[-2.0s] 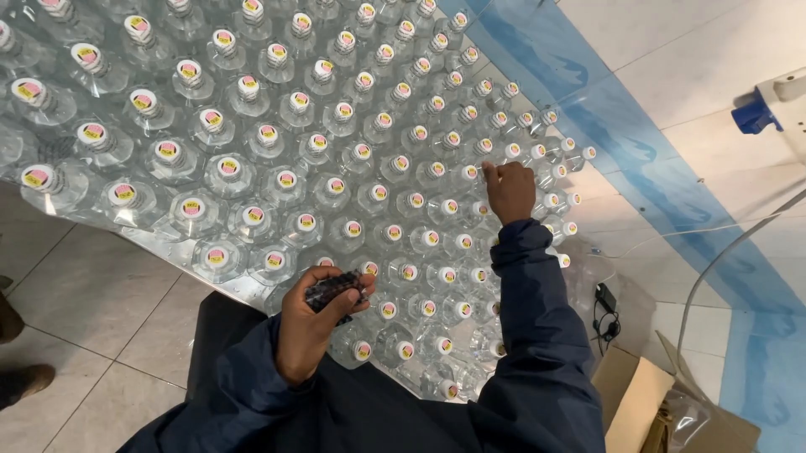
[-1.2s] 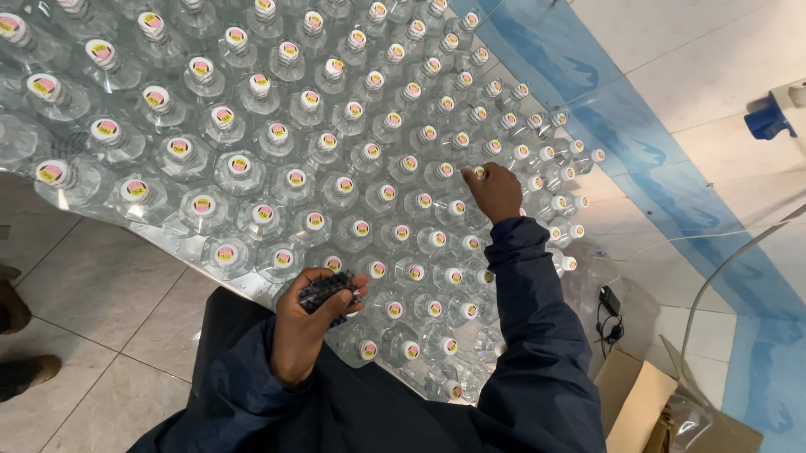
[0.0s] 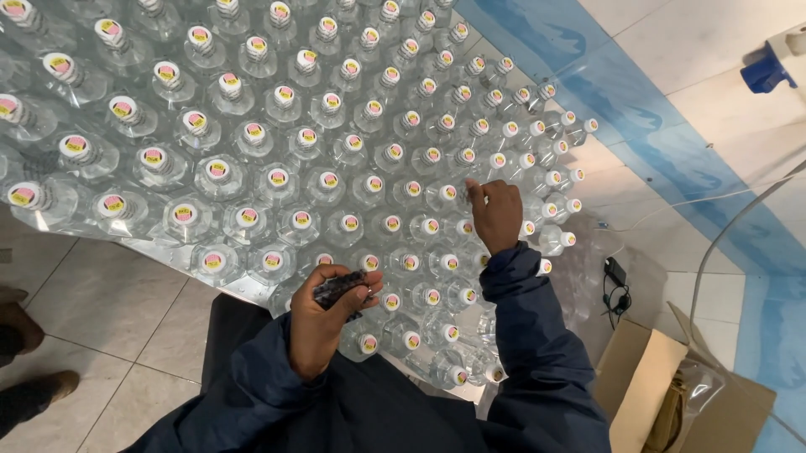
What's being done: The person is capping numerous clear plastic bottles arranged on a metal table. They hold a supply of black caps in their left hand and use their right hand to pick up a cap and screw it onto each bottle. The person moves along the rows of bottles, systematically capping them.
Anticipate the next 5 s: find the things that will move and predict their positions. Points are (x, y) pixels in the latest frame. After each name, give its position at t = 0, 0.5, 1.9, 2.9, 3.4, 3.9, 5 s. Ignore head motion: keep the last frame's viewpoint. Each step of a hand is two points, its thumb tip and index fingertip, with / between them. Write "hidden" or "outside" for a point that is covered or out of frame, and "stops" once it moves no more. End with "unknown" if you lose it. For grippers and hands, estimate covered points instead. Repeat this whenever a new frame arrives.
bunch of black patterned cap seals: (338, 288) (332, 288) (331, 287) (350, 298) (350, 292) (357, 290) (338, 290)
clear patterned cap seal: (472, 187) (466, 185) (451, 193) hidden hidden hidden hidden
clear patterned cap seal: hidden hidden hidden (511, 200) (480, 192) hidden hidden
right hand: (464, 181)/(476, 202) (461, 179)/(471, 201) (435, 195)/(462, 178) (516, 194)/(517, 208) (475, 190)/(487, 194) (392, 281)/(399, 261) (511, 148)/(511, 177)

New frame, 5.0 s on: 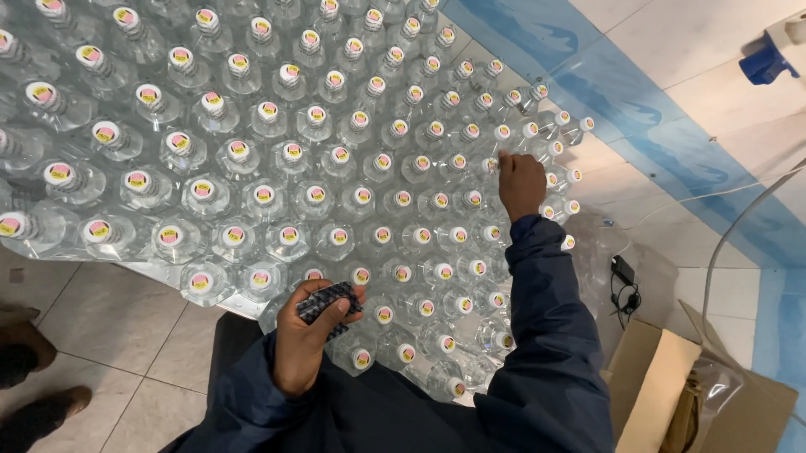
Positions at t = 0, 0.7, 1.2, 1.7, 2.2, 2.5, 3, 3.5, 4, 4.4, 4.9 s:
bunch of black patterned cap seals: (326, 303) (322, 302) (347, 293) (350, 304) (365, 299) (357, 300) (347, 303) (345, 301) (343, 301) (339, 302) (347, 300)
clear patterned cap seal: hidden hidden hidden (396, 280) (393, 289) (422, 260) (528, 198) (523, 194) (505, 193) (505, 199) hidden
left hand: (343, 304)/(339, 289) (338, 304)/(332, 284) (367, 296)/(357, 280) (368, 298)/(366, 291) (377, 298)/(376, 290) (370, 297)/(369, 289) (361, 305)/(358, 286) (358, 302)/(357, 286) (356, 304)/(354, 286) (353, 303)/(353, 288) (361, 303)/(358, 286)
right hand: (504, 150)/(505, 179) (476, 167)/(493, 173) (381, 280)/(378, 258) (403, 271)/(397, 267) (396, 284)/(388, 280) (431, 258)/(427, 261) (532, 193)/(537, 221) (525, 189)/(534, 219) (505, 187)/(509, 200) (497, 194)/(511, 213) (482, 205)/(505, 181)

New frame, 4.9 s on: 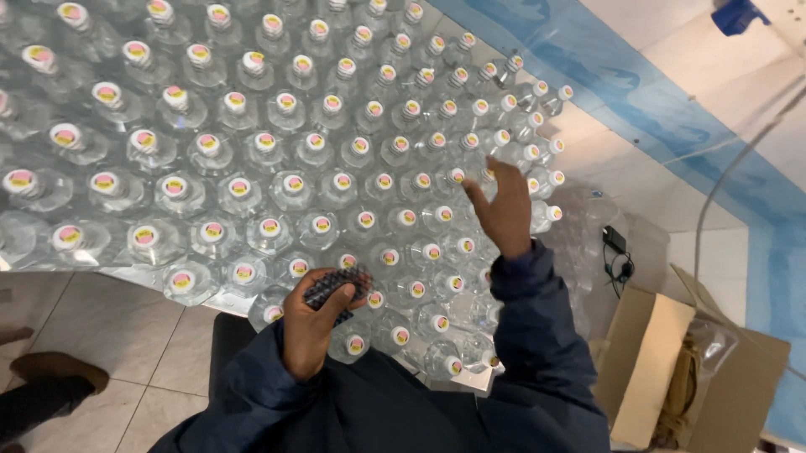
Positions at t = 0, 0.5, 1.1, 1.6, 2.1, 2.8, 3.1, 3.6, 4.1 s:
bunch of black patterned cap seals: (335, 288) (333, 295) (314, 289) (317, 285) (339, 284) (317, 286) (318, 282) (316, 293) (314, 323)
clear patterned cap seal: hidden (432, 232) (511, 141) (507, 147) hidden hidden hidden hidden hidden
clear patterned cap seal: hidden hidden hidden hidden hidden (504, 109) (498, 107) (488, 114) (485, 111)
left hand: (349, 291)/(346, 274) (352, 295)/(349, 280) (331, 289)/(327, 270) (336, 284)/(331, 275) (362, 286)/(350, 270) (339, 284)/(334, 271) (339, 280)/(335, 270) (339, 287)/(331, 274) (335, 324)/(326, 298)
right hand: (466, 185)/(488, 160) (442, 228)/(441, 230) (518, 131)/(517, 159) (497, 141)/(514, 159) (369, 281)/(357, 261) (506, 103)/(512, 125) (499, 101)/(506, 129) (481, 112)/(504, 129) (469, 111)/(498, 128)

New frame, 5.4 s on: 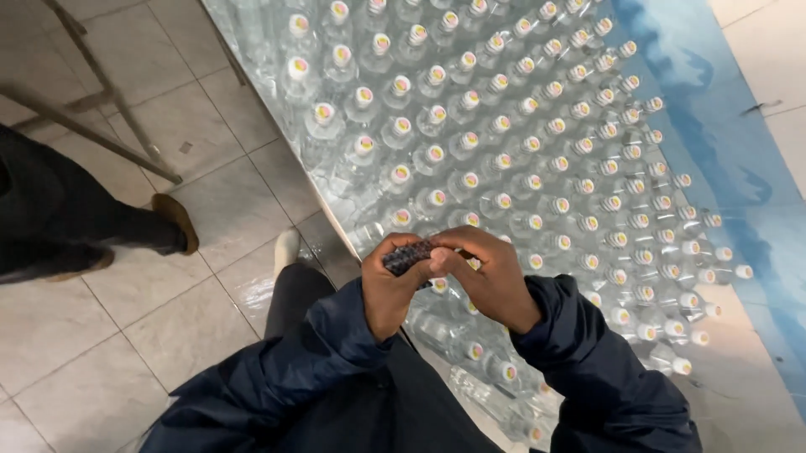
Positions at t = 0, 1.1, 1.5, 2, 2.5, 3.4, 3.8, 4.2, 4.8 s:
bunch of black patterned cap seals: (407, 258) (219, 125) (248, 144) (371, 288) (473, 414) outside outside outside outside
clear patterned cap seal: hidden (303, 72) (277, 39) hidden hidden hidden hidden hidden hidden
left hand: (439, 262)/(425, 246) (237, 114)/(246, 123) (273, 142)/(281, 146) (372, 294)/(398, 289) (488, 439)/(490, 415) outside outside outside outside
right hand: (435, 250)/(425, 240) (310, 75)/(330, 80) (282, 80)/(312, 42) (392, 305)/(394, 301) (529, 448)/(525, 422) (621, 402)/(618, 407) (604, 408)/(627, 396) outside outside

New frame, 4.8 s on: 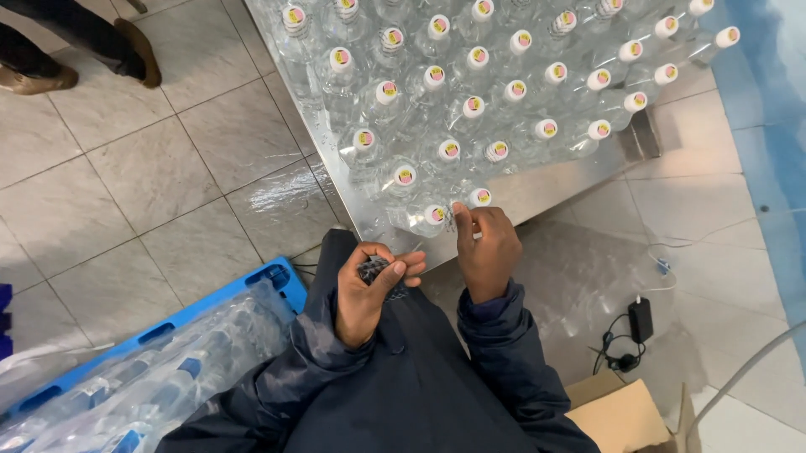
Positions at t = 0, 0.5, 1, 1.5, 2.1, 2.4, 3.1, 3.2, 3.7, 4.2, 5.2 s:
bunch of black patterned cap seals: (378, 272) (347, 260) (401, 246) (442, 271) (475, 327) (438, 324) (385, 314) (385, 314) (462, 274) (519, 255) (521, 248)
clear patterned cap seal: (452, 218) (433, 212) (434, 216) stops
clear patterned cap seal: hidden hidden hidden hidden (530, 242) (486, 193) (479, 200) stops
clear patterned cap seal: hidden hidden hidden hidden hidden hidden hidden hidden hidden (600, 177) (590, 122)
left hand: (400, 263)/(394, 261) (370, 252)/(363, 250) (402, 230)/(405, 210) (451, 273)/(446, 241) (477, 310)/(473, 292) (440, 314)/(439, 297) (388, 304)/(392, 283) (389, 303)/(393, 283) (478, 266)/(470, 255) (540, 240)/(529, 235) (529, 246)/(513, 220)
right hand: (455, 205)/(464, 227) (433, 205)/(449, 209) unknown

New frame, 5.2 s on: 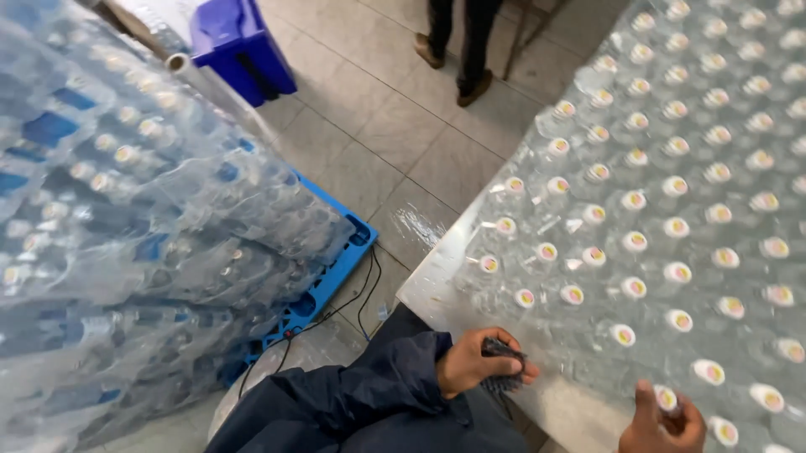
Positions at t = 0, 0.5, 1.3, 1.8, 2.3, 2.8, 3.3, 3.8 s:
bunch of black patterned cap seals: (501, 360) (497, 341) (556, 392) (546, 387) (544, 381) (543, 370) (528, 384) (555, 371)
clear patterned cap seal: (664, 399) (661, 392) (656, 378) stops
clear patterned cap seal: hidden hidden hidden (739, 428) (712, 409) stops
clear patterned cap seal: hidden hidden hidden hidden hidden hidden (573, 405) (791, 450)
left hand: (508, 361)/(522, 343) (504, 339)/(517, 320) (571, 405)/(579, 394) (570, 402)/(573, 393) (565, 390)/(566, 381) (561, 380)/(560, 372) (546, 399)/(547, 390) (582, 384)/(580, 377)

